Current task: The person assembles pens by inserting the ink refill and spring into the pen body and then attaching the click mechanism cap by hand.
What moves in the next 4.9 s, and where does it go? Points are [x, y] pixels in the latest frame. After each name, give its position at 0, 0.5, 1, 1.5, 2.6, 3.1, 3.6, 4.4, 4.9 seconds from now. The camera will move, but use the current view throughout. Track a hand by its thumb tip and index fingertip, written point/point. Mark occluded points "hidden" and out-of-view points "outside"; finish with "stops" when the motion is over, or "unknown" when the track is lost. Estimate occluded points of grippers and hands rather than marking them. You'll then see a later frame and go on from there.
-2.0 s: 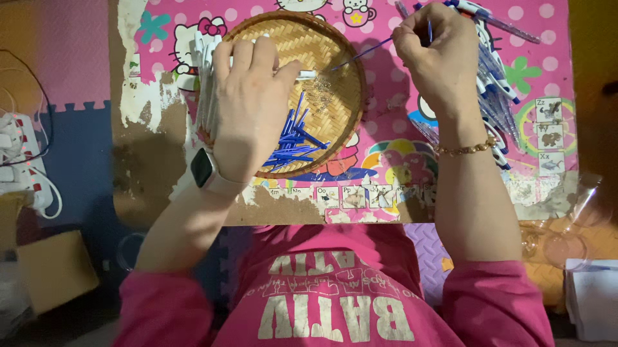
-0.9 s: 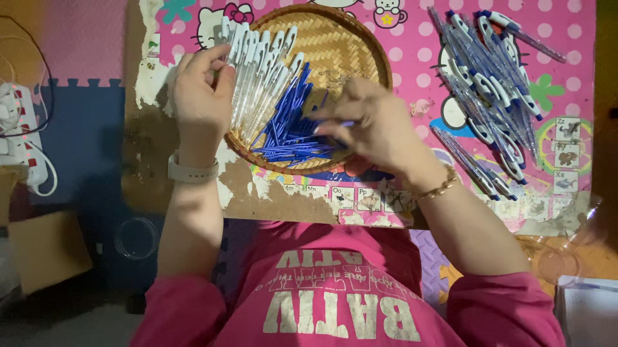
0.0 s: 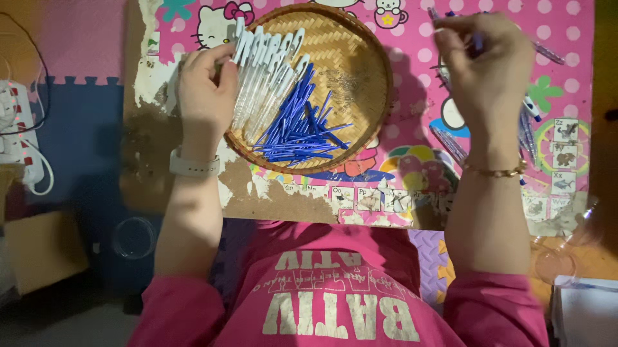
clear pen with white clip: hidden hidden [413, 69] [336, 60] [345, 75] [344, 72] [342, 74] [349, 73] [341, 71]
thin blue rod: hidden hidden [382, 145] hidden [366, 69] [358, 71] [356, 72] [358, 75] [361, 68]
blue click cap: hidden hidden hidden [359, 12] [383, 30] [379, 24] [377, 22] [379, 29] [370, 21]
left hand: [230, 64]/[231, 43] [216, 53]/[223, 36] [352, 88]/[372, 72] [330, 77]/[341, 49] [335, 85]/[352, 56] [336, 85]/[353, 56] [334, 84]/[353, 57] [343, 94]/[352, 53] [339, 88]/[348, 52]
right hand: [442, 30]/[436, 27] [452, 72]/[462, 73] [344, 90]/[383, 122] [372, 75]/[379, 80] [371, 69]/[369, 67] [365, 74]/[361, 69] [361, 75]/[359, 70] [364, 76]/[364, 76] [364, 72]/[359, 72]

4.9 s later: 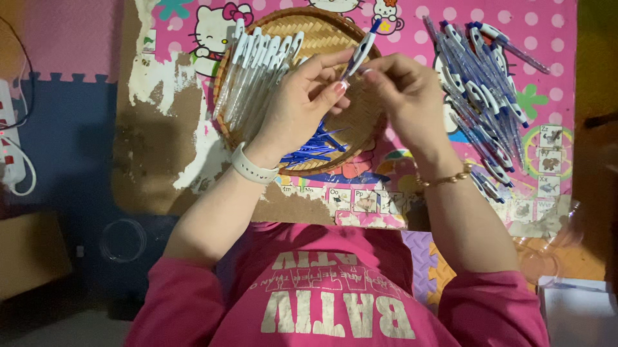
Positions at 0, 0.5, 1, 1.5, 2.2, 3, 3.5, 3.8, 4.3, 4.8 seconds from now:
clear pen with white clip: [347, 73] [353, 80] [327, 69] [348, 69] [275, 58] [243, 45] stops
blue ink refill: hidden hidden hidden hidden [377, 63] [395, 64] [324, 128] hidden hidden hidden
thin blue rod: [365, 71] [442, 45] [420, 53] [401, 59] [426, 49] hidden hidden hidden hidden hidden
blue click cap: [376, 26] [398, 52] [426, 51] [390, 58] [411, 50] [422, 54] [371, 93] [348, 110] hidden hidden
left hand: [343, 90]/[353, 55] [340, 86]/[362, 63] [314, 77]/[337, 52] [353, 68]/[368, 58] [257, 63]/[279, 49] [251, 67]/[250, 51] [271, 67]/[279, 56] [276, 70]/[284, 62] [290, 72]/[296, 62] [359, 88]/[371, 67]
right hand: [367, 75]/[363, 75] [417, 41]/[406, 47] [455, 29]/[433, 40] [380, 59]/[371, 74] [402, 54]/[413, 73] [418, 53]/[405, 42] [312, 125]/[311, 115] [352, 103]/[324, 87] [447, 42]/[458, 40] [429, 46]/[421, 55]

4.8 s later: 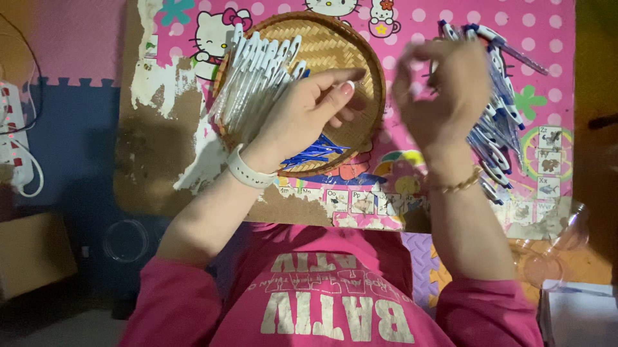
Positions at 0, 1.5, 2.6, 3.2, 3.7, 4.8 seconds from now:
clear pen with white clip: hidden [327, 96] [335, 97] [332, 99] [343, 69] [326, 74]
thin blue rod: hidden [338, 92] [388, 70] [390, 65] [391, 61] [417, 56]
blue click cap: hidden [349, 49] [364, 67] [417, 75] [378, 63] [400, 61]
left hand: [350, 91]/[363, 70] [329, 98]/[335, 67] [331, 102]/[343, 79] [331, 102]/[349, 82] [366, 83]/[363, 55] [341, 85]/[334, 73]
right hand: [418, 48]/[409, 57] [338, 96]/[342, 99] [363, 70]/[365, 75] [413, 54]/[412, 38] [372, 68]/[359, 70] [385, 64]/[382, 68]

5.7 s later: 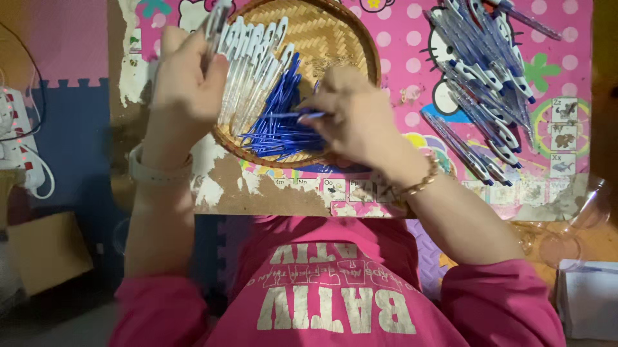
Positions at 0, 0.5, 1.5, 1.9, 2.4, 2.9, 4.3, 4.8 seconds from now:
clear pen with white clip: hidden hidden hidden [449, 112] [366, 97] [312, 54] [316, 64] [317, 65]
thin blue rod: hidden hidden hidden hidden [402, 120] hidden [326, 58] [328, 59]
left hand: [220, 59]/[208, 80] [231, 68]/[205, 33] [347, 92]/[357, 67] [327, 77]/[344, 63] [326, 81]/[353, 76] [305, 67]/[321, 39] [306, 68]/[326, 52] [311, 69]/[325, 46]
right hand: [303, 122]/[309, 108] [384, 40]/[384, 25] [427, 115]/[458, 102] [460, 124]/[483, 125] [381, 78]/[370, 87] [340, 36]/[353, 48] [334, 58]/[336, 60] [335, 60]/[335, 60]

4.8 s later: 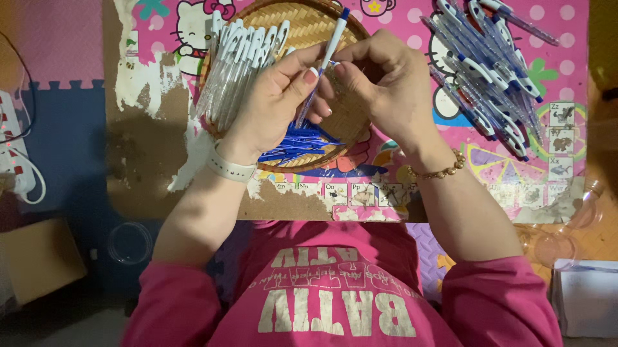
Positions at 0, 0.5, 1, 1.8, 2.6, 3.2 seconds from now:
clear pen with white clip: [322, 69] [324, 70] [325, 71] [324, 57] [316, 57] [325, 60]
blue ink refill: hidden hidden hidden hidden [354, 59] [377, 31]
thin blue rod: [333, 64] [364, 51] [398, 36] [391, 31] [411, 30] [428, 24]
blue click cap: [345, 13] [337, 10] [359, 45] [371, 72] [397, 43] [421, 26]
left hand: [316, 74]/[330, 50] [324, 79]/[327, 48] [319, 77]/[332, 54] [329, 55]/[342, 44] [326, 69]/[324, 47] [313, 34]/[312, 22]
right hand: [340, 65]/[340, 65] [341, 66]/[339, 66] [366, 33]/[360, 42] [359, 37]/[350, 49] [375, 53]/[374, 56] [402, 27]/[401, 40]

